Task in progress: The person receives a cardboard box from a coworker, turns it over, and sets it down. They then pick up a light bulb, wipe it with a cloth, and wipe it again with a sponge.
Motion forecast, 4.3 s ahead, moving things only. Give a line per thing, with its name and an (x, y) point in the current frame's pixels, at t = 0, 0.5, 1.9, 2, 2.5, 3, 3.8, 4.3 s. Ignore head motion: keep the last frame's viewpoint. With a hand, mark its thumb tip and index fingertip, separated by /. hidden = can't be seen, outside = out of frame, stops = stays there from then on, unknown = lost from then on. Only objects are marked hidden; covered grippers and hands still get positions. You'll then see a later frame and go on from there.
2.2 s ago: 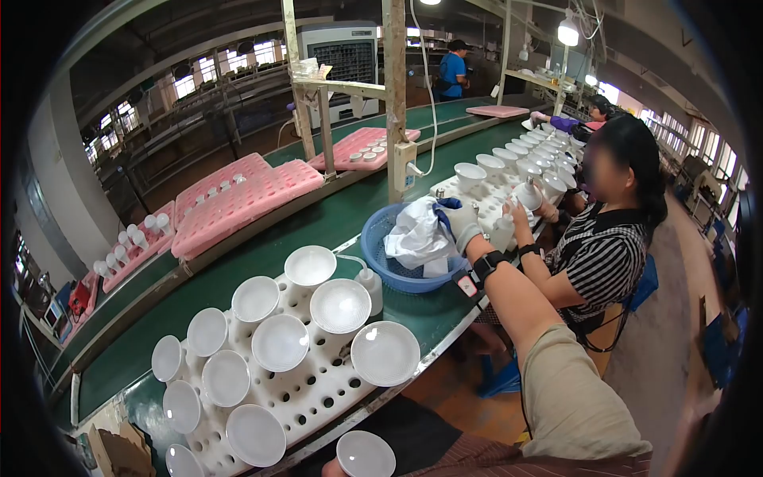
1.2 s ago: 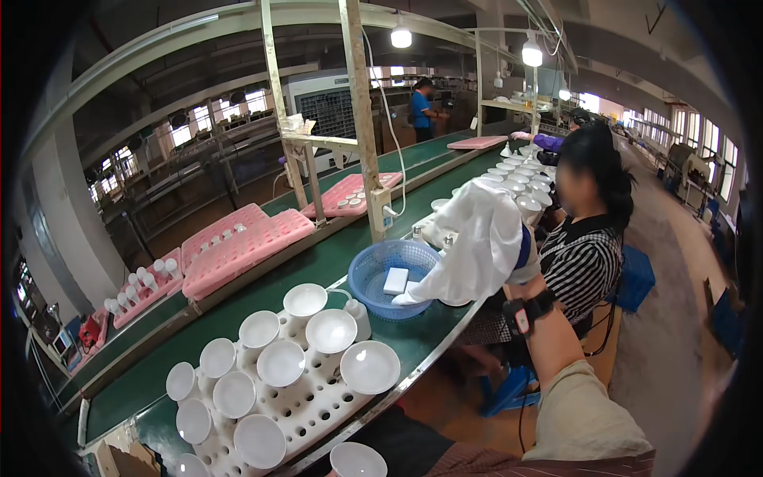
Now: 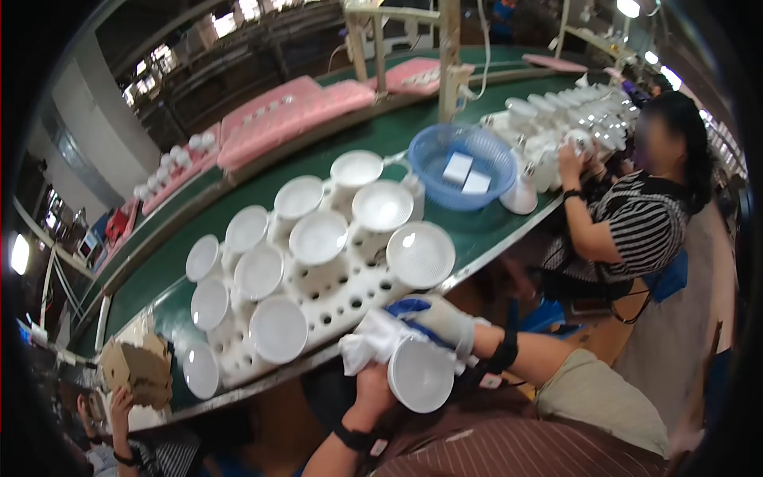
white cone-shaped light bulb: (417, 374) hidden (357, 362) (357, 363) (395, 384) (359, 353) (411, 371) (420, 379)
white cloth: (373, 340) (413, 329) (415, 308) (391, 335) (401, 344) (418, 302) (375, 352) (372, 359)
left hand: (415, 374)/(410, 355) (403, 364)/(385, 333) (379, 401)/(373, 373) (408, 356)/(407, 325) (458, 295)/(462, 268) (399, 377)/(391, 370) (428, 393)/(430, 379) (421, 392)/(422, 362)
right hand: (400, 320)/(387, 313) (394, 384)/(365, 358) (440, 301)/(424, 281) (415, 357)/(391, 322) (363, 346)/(356, 337) (434, 285)/(427, 265) (395, 342)/(374, 330) (389, 359)/(373, 335)

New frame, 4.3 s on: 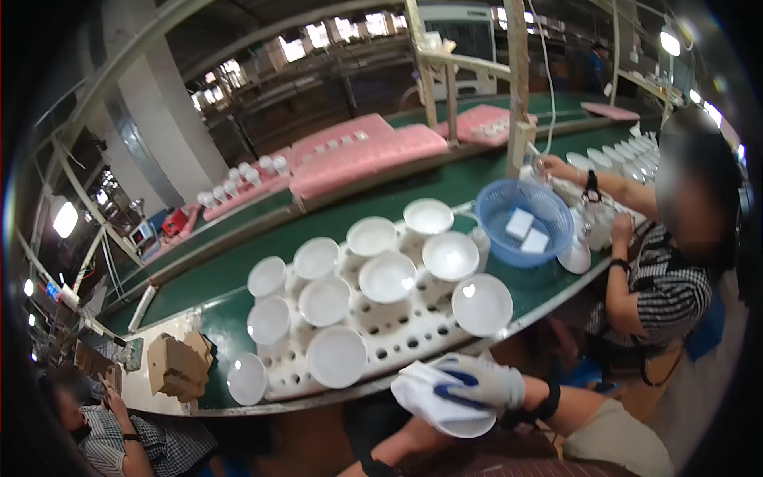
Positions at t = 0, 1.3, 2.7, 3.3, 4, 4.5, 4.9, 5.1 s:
white cone-shaped light bulb: (461, 417) (430, 396) (410, 381) (397, 384) (462, 423) (443, 415) (402, 396) (414, 419)
white cloth: (426, 392) (476, 358) (475, 341) (477, 335) (432, 379) (456, 361) (445, 370) (426, 366)
left hand: (460, 429)/(466, 402) (414, 402)/(412, 398) (435, 414)/(433, 409) (421, 418)/(421, 416) (452, 416)/(450, 405) (433, 404)/(434, 396) (416, 397)/(416, 374) (413, 396)/(414, 376)
right hand: (441, 394)/(430, 371) (488, 363)/(485, 335) (483, 330)/(475, 323) (492, 321)/(486, 310) (453, 395)/(442, 371) (474, 340)/(455, 345) (448, 388)/(435, 369) (433, 425)/(414, 380)

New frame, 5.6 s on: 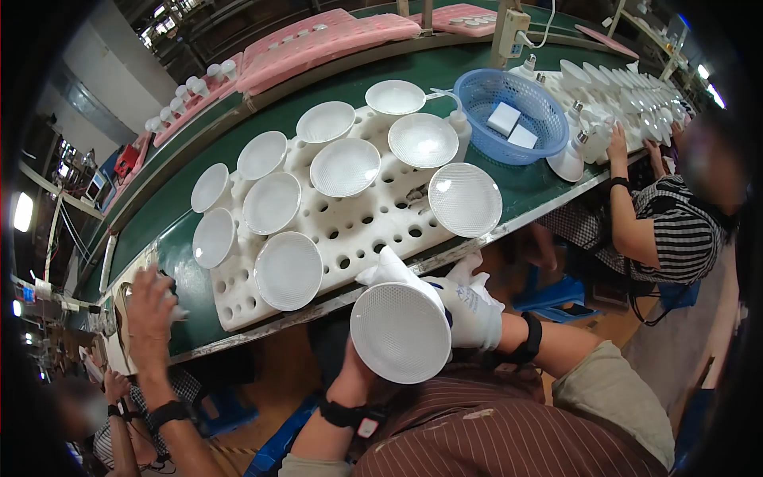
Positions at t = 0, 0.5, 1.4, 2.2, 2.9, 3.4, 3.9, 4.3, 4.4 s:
white cone-shaped light bulb: (401, 333) (409, 331) (415, 325) (424, 310) (426, 323) (430, 323) (421, 327) (429, 322) (424, 321)
white cloth: (405, 274) (421, 285) (428, 287) (450, 284) (449, 290) (451, 290) (445, 287) (447, 297) (440, 290)
left hand: (370, 315)/(371, 294) (432, 352)/(382, 275) (405, 304)/(392, 270) (434, 322)/(411, 263) (414, 360)/(410, 278) (416, 363)/(410, 282) (403, 319)/(401, 271) (417, 346)/(416, 276) (415, 346)/(414, 275)
right hand: (417, 338)/(407, 306) (428, 323)/(415, 292) (432, 326)/(422, 301) (443, 319)/(440, 291) (449, 331)/(445, 301) (461, 331)/(459, 306) (462, 323)/(454, 292) (452, 325)/(448, 302) (448, 321)/(445, 298)

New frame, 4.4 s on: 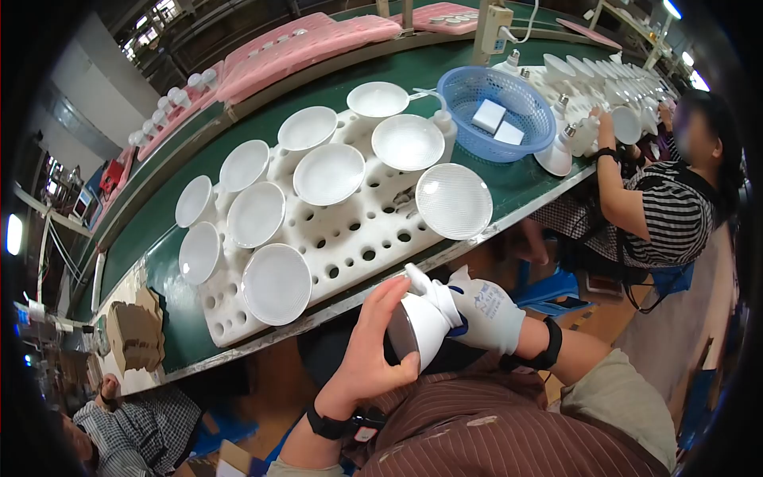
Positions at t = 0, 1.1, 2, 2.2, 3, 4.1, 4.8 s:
white cone-shaped light bulb: (420, 328) (406, 331) (406, 340) (413, 340) (412, 332) (421, 329) (425, 346)
white cloth: (434, 295) (424, 290) (422, 299) (431, 298) (433, 295) (444, 288) (449, 306)
left hand: (412, 354)/(407, 282) (396, 336)/(380, 291) (419, 377)/(366, 295) (428, 384)/(373, 296) (417, 369)/(377, 289) (400, 341)/(380, 282) (395, 335)/(400, 290)
right hand: (444, 326)/(439, 303) (451, 312)/(439, 288) (430, 311)/(426, 289) (437, 305)/(429, 286) (443, 299)/(433, 276) (462, 297)/(450, 273) (465, 317)/(464, 291)

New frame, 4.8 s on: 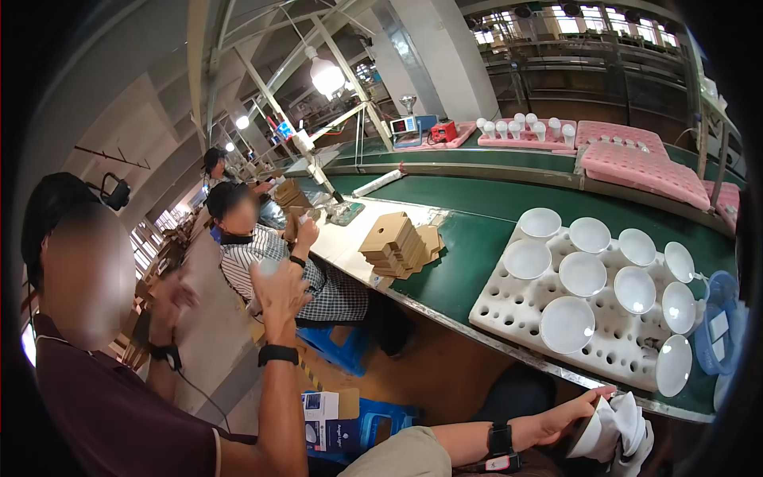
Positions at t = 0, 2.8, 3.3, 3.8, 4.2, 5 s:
white cone-shaped light bulb: (590, 435) hidden hidden hidden (629, 403) (628, 375)
white cloth: (622, 423) hidden hidden (656, 384) (649, 400) (675, 375)

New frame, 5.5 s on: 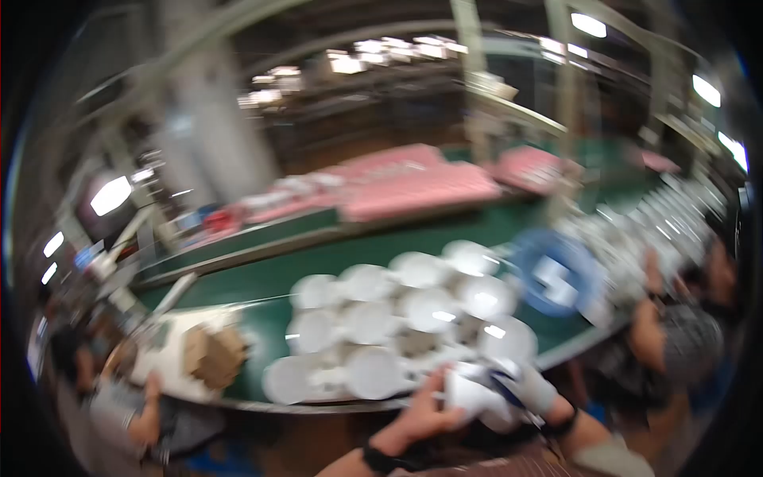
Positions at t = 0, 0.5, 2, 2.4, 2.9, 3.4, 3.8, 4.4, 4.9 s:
white cone-shaped light bulb: (465, 394) (449, 369) (449, 359) (449, 358) (449, 358) (450, 357) (449, 358) (450, 359) (444, 351)
white cloth: (491, 394) (580, 302) (549, 263) (542, 270) (538, 277) stops
white rectangular sponge: (550, 272) (550, 272) hidden hidden hidden hidden hidden (553, 254) (578, 259)
left hand: (463, 409)/(450, 366) (446, 384)/(429, 345) (443, 364)/(437, 341) (444, 362)/(435, 340) (443, 362)/(435, 339) (445, 361)/(435, 339) (445, 363)/(436, 340) (448, 364)/(437, 342) (440, 354)/(424, 328)
right hand: (493, 379)/(488, 374) (593, 261)/(589, 252) (545, 278)/(549, 269) (539, 272)/(541, 265) (542, 269)/(543, 263) (558, 256)/(565, 257) (543, 263)/(554, 254) (558, 260)/(564, 254) (589, 263)/(589, 254)

